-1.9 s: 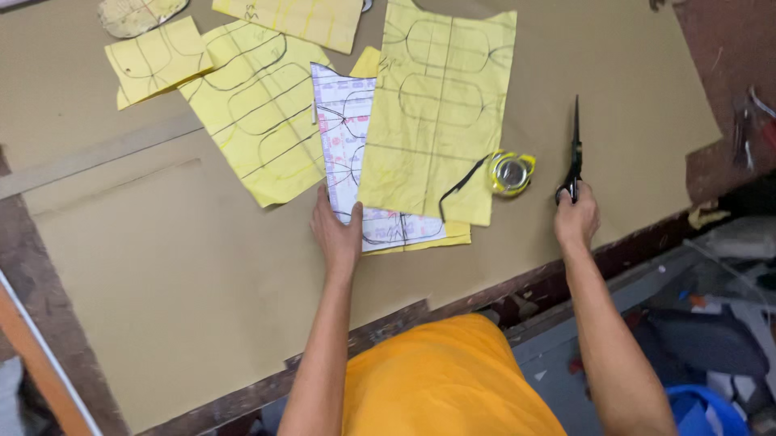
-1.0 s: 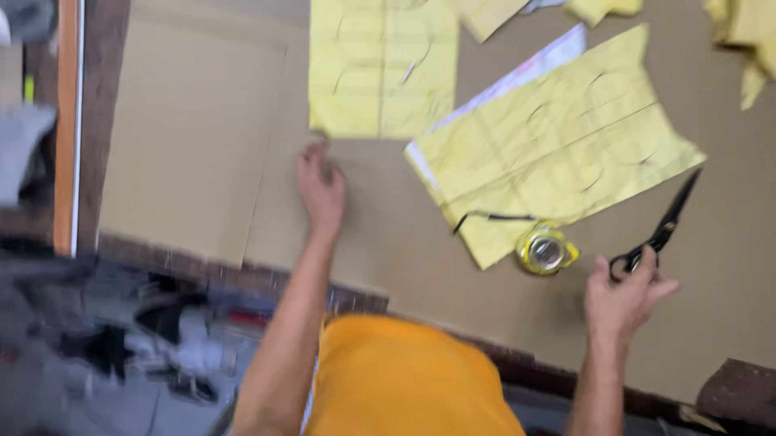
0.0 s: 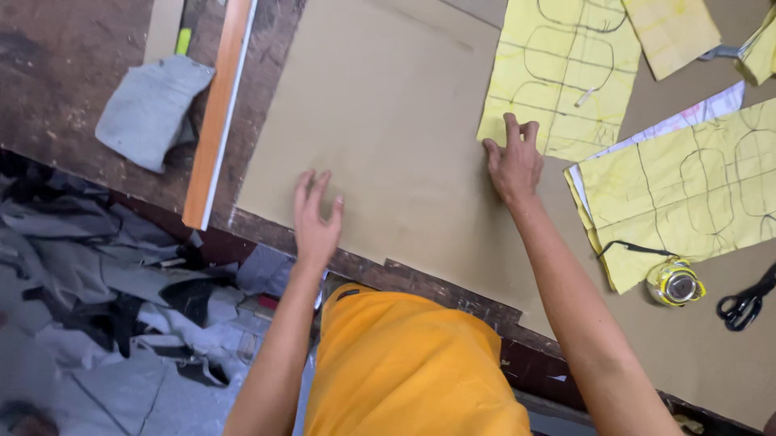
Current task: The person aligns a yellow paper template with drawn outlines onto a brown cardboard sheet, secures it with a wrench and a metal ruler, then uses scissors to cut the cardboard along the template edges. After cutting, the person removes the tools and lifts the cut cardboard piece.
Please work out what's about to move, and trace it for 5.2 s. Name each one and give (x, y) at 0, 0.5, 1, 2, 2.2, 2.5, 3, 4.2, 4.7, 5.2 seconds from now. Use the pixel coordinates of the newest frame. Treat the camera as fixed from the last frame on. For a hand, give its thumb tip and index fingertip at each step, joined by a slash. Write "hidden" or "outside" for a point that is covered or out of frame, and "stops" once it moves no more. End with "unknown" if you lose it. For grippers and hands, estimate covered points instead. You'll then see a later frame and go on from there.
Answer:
yellow paper template with drawn outlines: (567, 63) (569, 62) (396, 136) (378, 140) (378, 140) (378, 140) (378, 140) (415, 177) (421, 197) (425, 195)
small brown cardboard rectangle: (358, 139) (358, 139) (358, 139) (358, 139) (358, 139) (358, 139) (358, 139) (412, 173) (420, 191) (427, 192)
large brown sheet with white backing: (630, 230) (630, 230) (630, 230) (631, 234) (669, 210) (731, 206) (692, 185) stops
small white chalk stick: (583, 98) (583, 98) (583, 98) (586, 340) (618, 368) hidden hidden hidden hidden hidden
left hand: (337, 200)/(325, 172) (384, 194)/(386, 168) (329, 184)/(321, 172) (492, 253)/(505, 247) (560, 202)/(566, 198) (759, 176)/(762, 175) (430, 211)/(420, 190) (318, 165)/(309, 154) (359, 194)/(354, 155) (358, 196)/(348, 151)
right hand: (491, 143)/(504, 126) (489, 138)/(494, 129) (325, 219)/(319, 203) (605, 338)/(598, 332) (634, 347)/(620, 343) (609, 323)/(594, 318) (526, 208)/(526, 193) (510, 244)/(516, 231) (525, 272)/(546, 263) (520, 285)/(542, 263)

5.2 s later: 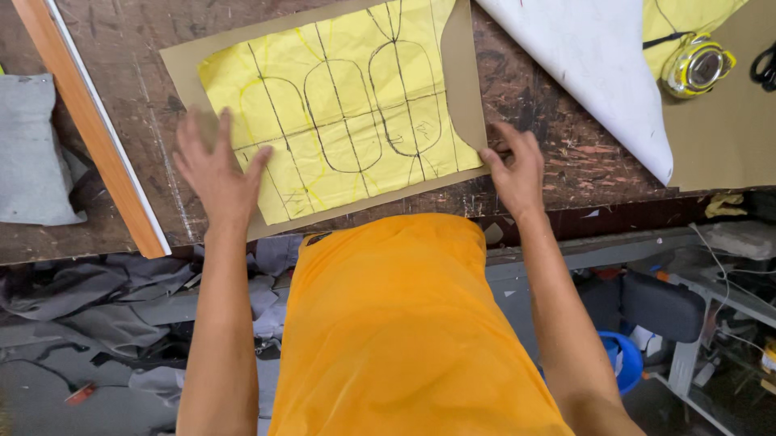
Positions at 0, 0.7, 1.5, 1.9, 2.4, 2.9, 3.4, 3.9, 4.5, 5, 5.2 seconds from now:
left hand: (269, 152)/(223, 108) (234, 174)/(188, 139) (276, 178)/(231, 127) (305, 166)/(263, 118) (402, 168)/(397, 109) (402, 179)/(400, 107) (403, 178)/(401, 109) (403, 176)/(398, 109) (405, 167)/(395, 102) (305, 102)/(261, 58) (307, 102)/(264, 60)
right hand: (482, 154)/(495, 120) (485, 177)/(500, 139) (461, 163)/(462, 135) (472, 162)/(472, 133) (488, 169)/(490, 135) (479, 159)/(475, 133) (472, 163)/(465, 140) (473, 162)/(464, 137) (470, 166)/(459, 141) (473, 176)/(462, 151) (474, 173)/(464, 148)

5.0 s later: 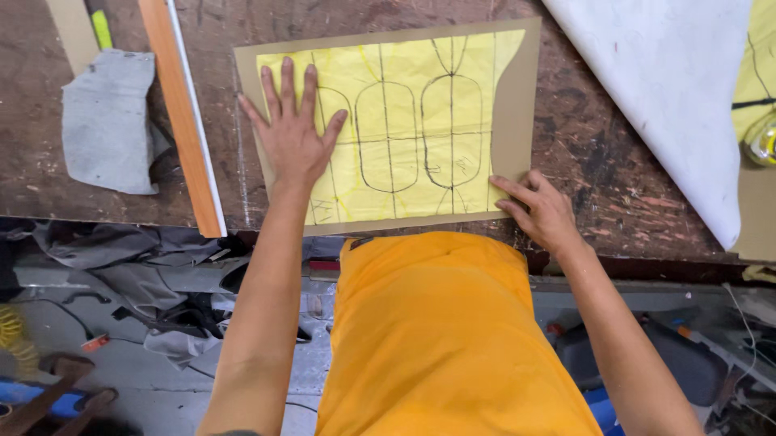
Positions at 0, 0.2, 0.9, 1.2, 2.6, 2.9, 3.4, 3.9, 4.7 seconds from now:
yellow paper template with drawn outlines: (387, 133) (383, 124) (399, 150) stops
silver wrench: hidden hidden hidden outside outside (432, 99) (343, 115) (370, 114) (370, 114)
left hand: (348, 110)/(314, 63) (349, 110)/(316, 64) (452, 185)/(436, 127) (456, 190)/(443, 135) (457, 204)/(438, 142) (448, 200)/(427, 144) (432, 192)/(419, 153) (411, 210)/(410, 169) (533, 235)/(542, 215)
right hand: (501, 208)/(494, 181) (503, 204)/(497, 178) (560, 199)/(561, 170) (719, 146)/(726, 131) outside (479, 128)/(476, 128) (380, 128)/(370, 110) (498, 198)/(497, 172) (601, 225)/(608, 206)

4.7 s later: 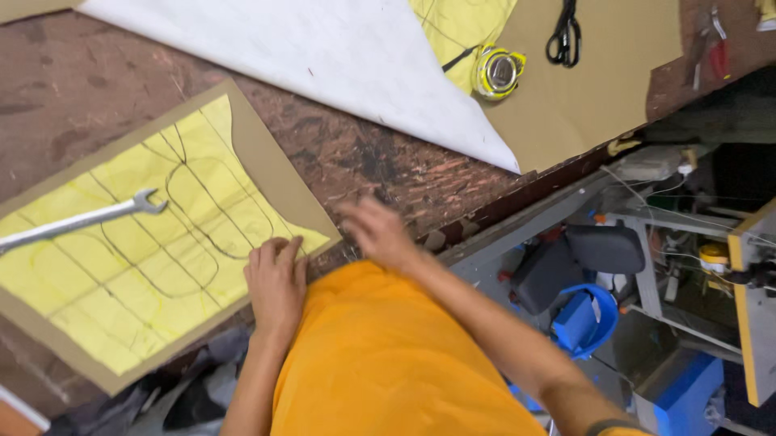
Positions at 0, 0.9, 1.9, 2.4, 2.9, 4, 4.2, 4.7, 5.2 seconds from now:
yellow paper template with drawn outlines: (139, 242) (139, 242) (139, 242) (139, 242) (139, 242) (139, 242) (139, 242) (139, 242) (174, 228)
small brown cardboard rectangle: (145, 239) (145, 239) (145, 239) (145, 239) (145, 239) (145, 239) (145, 239) (145, 239) (182, 223)
flat metal ruler: hidden hidden hidden hidden (552, 17) (223, 193) stops
yellow tape measure: (498, 73) (609, 22) (561, 14) stops
left hand: (304, 251)/(300, 229) (413, 89)/(393, 44) (284, 198)/(275, 176) (282, 290)/(254, 271) (243, 290)/(198, 268) (263, 285)/(212, 239) (266, 289)/(222, 239) (177, 375)/(147, 358) (113, 392)/(76, 402)
right hand: (348, 216)/(342, 196) (560, 46)/(615, 7) unknown

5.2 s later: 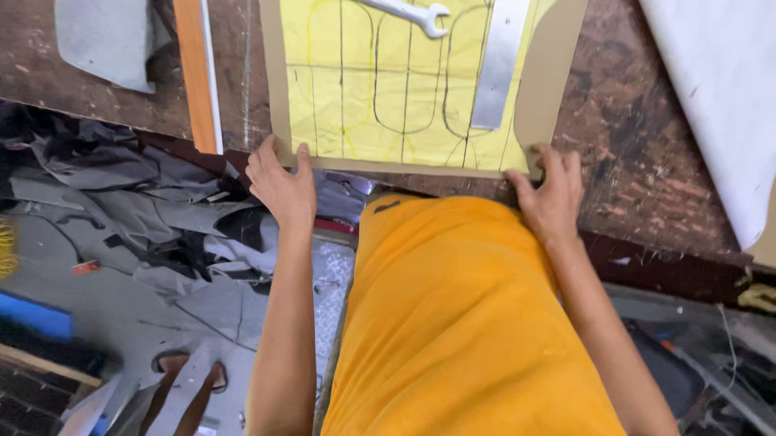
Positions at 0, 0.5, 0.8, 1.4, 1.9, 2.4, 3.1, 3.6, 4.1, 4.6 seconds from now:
yellow paper template with drawn outlines: (403, 70) (401, 65) (405, 69) (401, 72) (401, 72) (399, 71) (404, 64) (428, 77) (443, 89) outside
small brown cardboard rectangle: (410, 70) (410, 64) (411, 68) (408, 71) (408, 71) (407, 70) (410, 63) (433, 77) (446, 88) outside
left hand: (305, 155)/(277, 143) (301, 144)/(286, 144) (296, 138)/(287, 145) (294, 145)/(286, 155) (295, 145)/(288, 155) (296, 146)/(288, 154) (292, 148)/(280, 157) (298, 155)/(283, 160) (354, 160)/(346, 137) (420, 170)/(430, 150)
right hand: (517, 177)/(538, 153) (508, 173)/(532, 147) (511, 172)/(527, 154) (519, 159)/(531, 161) (520, 158)/(531, 160) (518, 159)/(531, 161) (527, 165)/(538, 165) (574, 161)/(578, 158) (549, 166)/(567, 162) (633, 176)/(624, 182)

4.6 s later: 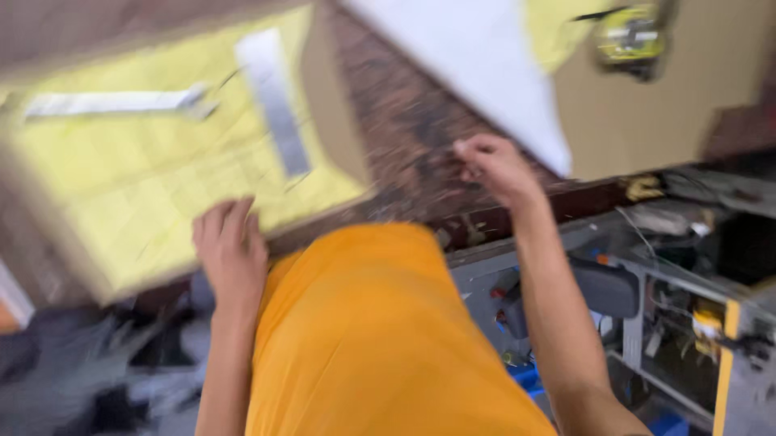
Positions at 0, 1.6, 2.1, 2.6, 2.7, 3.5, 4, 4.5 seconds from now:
left hand: (256, 209)/(254, 189) (438, 151)/(427, 130) (442, 148)/(430, 127) (442, 143)/(436, 130) (428, 144)/(424, 135) (457, 147)/(442, 133) stops

